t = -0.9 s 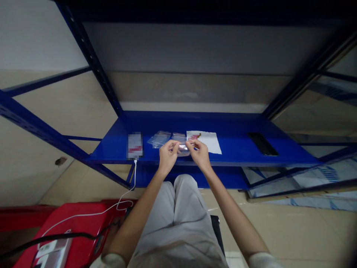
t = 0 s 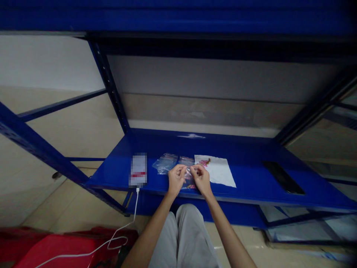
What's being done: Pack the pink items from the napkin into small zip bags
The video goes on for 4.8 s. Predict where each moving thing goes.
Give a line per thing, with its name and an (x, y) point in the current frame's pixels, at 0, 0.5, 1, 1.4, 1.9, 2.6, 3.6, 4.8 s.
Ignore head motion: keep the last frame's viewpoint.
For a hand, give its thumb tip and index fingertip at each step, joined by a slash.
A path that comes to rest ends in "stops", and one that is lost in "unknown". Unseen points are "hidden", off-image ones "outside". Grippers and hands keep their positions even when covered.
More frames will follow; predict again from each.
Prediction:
clear zip bag with pink items: (189, 178) (188, 177) (187, 173) (190, 175) (190, 177) (190, 176) (189, 167) (187, 171)
left hand: (187, 168)/(187, 169) (184, 167)/(186, 167) (184, 165)/(185, 167) (188, 167)/(188, 167) (187, 167)/(188, 170) (187, 166)/(187, 167) (176, 166)/(177, 164) (168, 167)/(168, 160)
right hand: (191, 168)/(190, 169) (194, 168)/(191, 169) (193, 166)/(191, 167) (196, 166)/(193, 167) (195, 167)/(197, 172) (193, 167)/(192, 168) (196, 165)/(199, 162) (183, 172)/(181, 168)

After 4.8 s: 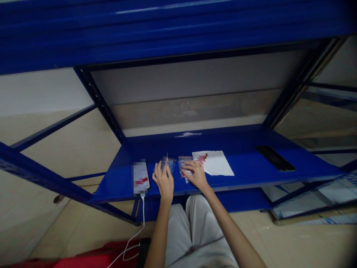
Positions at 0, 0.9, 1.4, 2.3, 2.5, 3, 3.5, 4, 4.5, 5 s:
clear zip bag: (167, 165) (172, 168) (189, 209) (194, 233) (198, 231) (191, 221) (196, 215) (182, 211) (177, 215) (176, 222)
left hand: (168, 168)/(168, 162) (168, 174)/(174, 171) (177, 216)/(189, 231) (197, 247)/(196, 252) (196, 246)/(198, 249) (186, 225)/(189, 230) (204, 225)/(201, 216) (185, 210)/(181, 195) (182, 213)/(178, 198) (181, 217)/(178, 202)
right hand: (183, 170)/(181, 167) (189, 168)/(189, 157) (202, 205)/(194, 208) (206, 258)/(198, 207) (200, 260)/(194, 209) (200, 215)/(199, 212) (201, 210)/(193, 214) (207, 168)/(206, 166) (206, 161)/(207, 161) (208, 162)/(209, 162)

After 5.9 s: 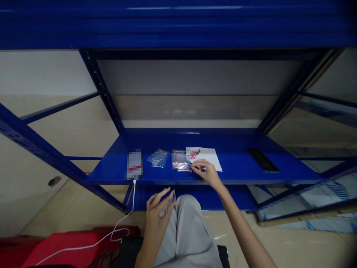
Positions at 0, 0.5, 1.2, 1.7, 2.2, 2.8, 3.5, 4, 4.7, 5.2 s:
clear zip bag: (168, 203) (161, 196) (166, 195) (150, 209) (149, 213) (155, 203) (168, 209) (165, 213) (169, 197) (169, 209)
small pink item: hidden (194, 158) (167, 192) (155, 221) (155, 226) (161, 209) hidden hidden hidden hidden
small pink item: hidden hidden hidden hidden hidden (194, 158) (171, 205) hidden hidden hidden
small pink item: hidden hidden hidden hidden hidden hidden hidden hidden (195, 156) (187, 169)
left hand: (173, 204)/(175, 193) (166, 195)/(167, 185) (168, 192)/(172, 183) (146, 195)/(152, 189) (148, 197)/(153, 194) (151, 191)/(156, 186) (167, 209)/(172, 196) (161, 204)/(161, 201) (162, 191)/(164, 187) (175, 204)/(176, 200)
right hand: (193, 167)/(191, 167) (195, 157)/(197, 159) (168, 192)/(166, 193) (195, 182)/(193, 180) (199, 161)/(198, 159) (194, 157)/(195, 157) (172, 206)/(170, 208) (200, 162)/(198, 158) (196, 156)/(197, 156) (188, 168)/(187, 168)

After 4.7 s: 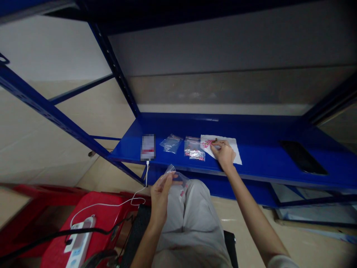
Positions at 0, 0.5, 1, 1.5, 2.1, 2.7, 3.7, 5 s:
clear zip bag: (177, 183) (177, 194) (180, 197) (179, 193) (174, 178) (170, 186) (174, 189) (179, 195)
small pink item: (211, 144) (199, 158) (184, 195) hidden hidden hidden hidden hidden
small pink item: hidden hidden hidden hidden (209, 145) (199, 156) hidden hidden
left hand: (171, 176)/(174, 172) (183, 190)/(184, 187) (181, 194)/(186, 186) (185, 190)/(185, 192) (166, 175)/(172, 174) (174, 184)/(176, 179) (175, 187)/(178, 183) (179, 194)/(182, 185)
right hand: (212, 145)/(212, 145) (201, 158)/(200, 157) (184, 197)/(182, 200) (214, 151)/(212, 147) (209, 147)/(208, 146) (201, 157)/(201, 155) (215, 150)/(211, 146) (186, 192)/(184, 188)

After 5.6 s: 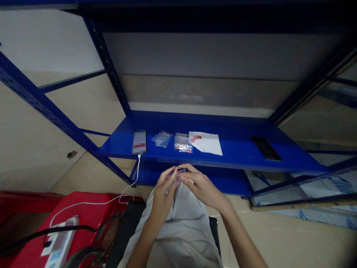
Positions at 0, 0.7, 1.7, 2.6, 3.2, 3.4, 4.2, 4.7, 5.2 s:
clear zip bag: (178, 181) (177, 189) (180, 172) (185, 146) (184, 147) stops
left hand: (176, 182)/(179, 170) (169, 179)/(170, 176) (177, 164)/(178, 164) (185, 139)/(185, 140) stops
right hand: (183, 178)/(175, 181) (180, 178)/(176, 175) (185, 165)/(183, 165) (189, 139)/(188, 142) (187, 141)/(187, 144) (188, 141)/(189, 145) (190, 139)/(188, 141) (188, 141)/(188, 143) (186, 142)/(187, 144)

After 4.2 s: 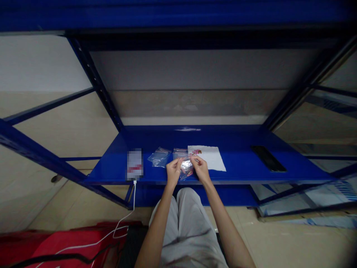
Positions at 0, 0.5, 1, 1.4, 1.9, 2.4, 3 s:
clear zip bag: (186, 168) (186, 169) (186, 169) (183, 167) (185, 162) stops
left hand: (182, 159)/(185, 159) (183, 159)/(185, 160) (184, 160)/(183, 160) (178, 157)/(179, 158) (177, 158)/(177, 155) (181, 160)/(183, 158) (192, 176)/(195, 168)
right hand: (191, 158)/(188, 159) (188, 160)/(188, 162) (187, 161)/(188, 163) (185, 164)/(184, 162) (191, 157)/(189, 155) (192, 158)/(191, 154) (199, 157)/(197, 153)

